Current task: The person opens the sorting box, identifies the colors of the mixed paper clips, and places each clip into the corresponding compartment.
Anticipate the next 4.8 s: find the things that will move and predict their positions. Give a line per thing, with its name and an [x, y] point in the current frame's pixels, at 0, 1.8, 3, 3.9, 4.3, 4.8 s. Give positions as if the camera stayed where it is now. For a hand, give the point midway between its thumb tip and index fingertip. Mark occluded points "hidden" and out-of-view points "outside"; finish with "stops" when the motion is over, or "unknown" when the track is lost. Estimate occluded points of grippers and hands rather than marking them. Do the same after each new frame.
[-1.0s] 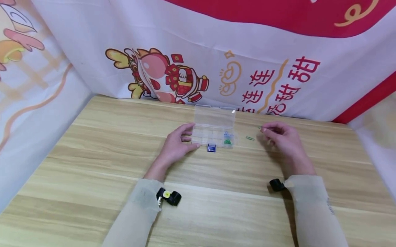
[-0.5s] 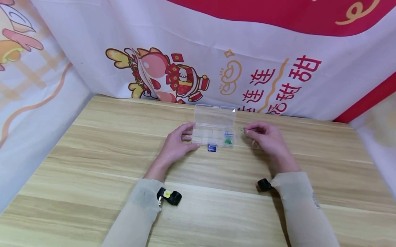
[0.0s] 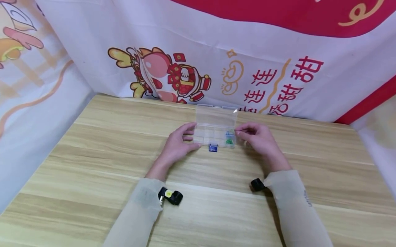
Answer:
right hand: [234, 132] [226, 137] [227, 138] [228, 131] stops

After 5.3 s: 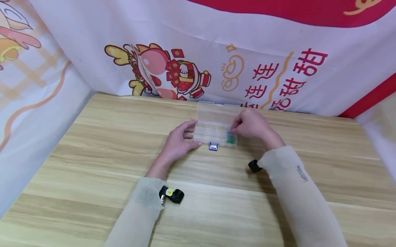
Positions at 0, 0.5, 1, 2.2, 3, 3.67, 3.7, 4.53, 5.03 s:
right hand: [229, 132] [228, 131] [229, 132] [228, 135] [229, 131] [231, 134] [231, 135] [262, 128] [253, 134]

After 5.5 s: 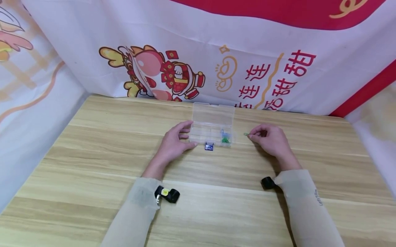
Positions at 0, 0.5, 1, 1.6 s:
right hand: [248, 135] [250, 132] [247, 127] unknown

